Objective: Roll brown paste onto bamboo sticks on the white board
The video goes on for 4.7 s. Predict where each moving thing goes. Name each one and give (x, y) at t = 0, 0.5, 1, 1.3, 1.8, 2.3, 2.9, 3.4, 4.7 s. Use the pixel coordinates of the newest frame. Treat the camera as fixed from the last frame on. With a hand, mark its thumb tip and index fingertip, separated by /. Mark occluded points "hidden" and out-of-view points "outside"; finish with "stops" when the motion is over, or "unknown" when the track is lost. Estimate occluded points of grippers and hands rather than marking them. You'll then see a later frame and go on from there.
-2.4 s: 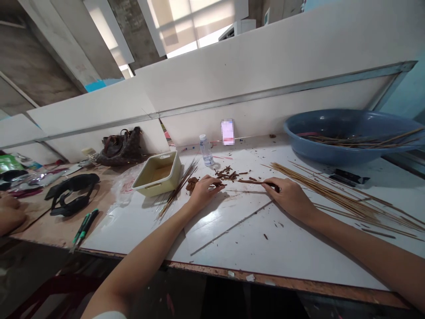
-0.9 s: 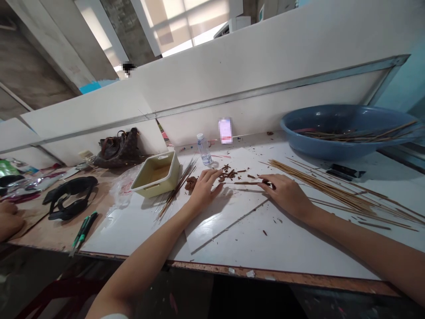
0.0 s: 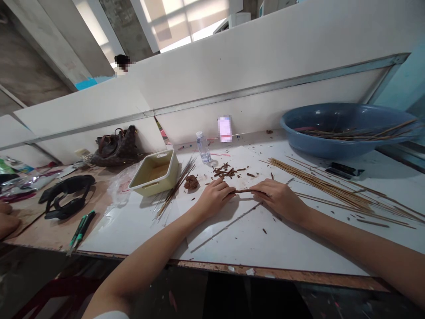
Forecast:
right hand: (255, 194)/(248, 192) (254, 193)/(248, 190) (255, 193)/(248, 190) (254, 192)/(248, 187) (256, 192)/(248, 188) (253, 193)/(249, 193) (256, 192)/(250, 190) (257, 191)/(250, 189) (246, 197)/(242, 192)

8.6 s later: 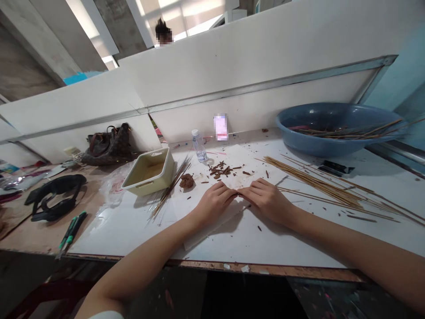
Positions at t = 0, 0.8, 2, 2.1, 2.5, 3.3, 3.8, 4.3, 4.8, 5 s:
bamboo stick coated with brown paste: (238, 192) (237, 193) (238, 192) (238, 192) (239, 192) (238, 189) (241, 188) (243, 186) stops
left hand: (236, 196)/(240, 194) (235, 196)/(238, 194) (237, 195)/(238, 195) (237, 195)/(238, 195) (236, 194)/(237, 195) (232, 192)/(233, 193) (231, 192)/(232, 192) (230, 191)/(231, 190) stops
right hand: (245, 197)/(237, 196) (245, 197)/(238, 197) (243, 197)/(237, 195) (243, 197)/(237, 196) (243, 197)/(237, 192) (247, 192)/(241, 190) (248, 190)/(245, 190) (250, 190)/(246, 185) (253, 186)/(248, 184) (254, 184)/(248, 183)

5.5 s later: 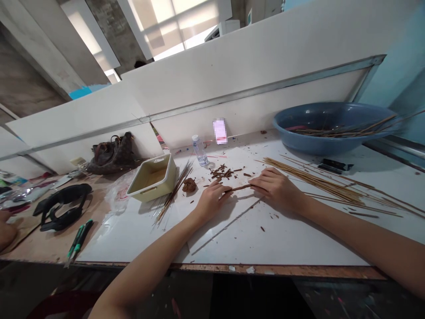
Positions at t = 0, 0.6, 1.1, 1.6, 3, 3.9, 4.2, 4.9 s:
bamboo stick coated with brown paste: (244, 186) (242, 191) (242, 194) stops
left hand: (231, 192)/(232, 191) (235, 195)/(236, 194) (236, 197)/(238, 195) (236, 196)/(237, 195) (235, 196)/(236, 197) (226, 187)/(225, 195) (218, 184)/(222, 178) (235, 196)/(235, 195)
right hand: (254, 188)/(248, 187) (252, 192)/(248, 193) (250, 196)/(245, 194) (248, 196)/(240, 191) (244, 200)/(240, 199) (245, 196)/(243, 196) (246, 197)/(243, 196) (244, 196)/(240, 195)

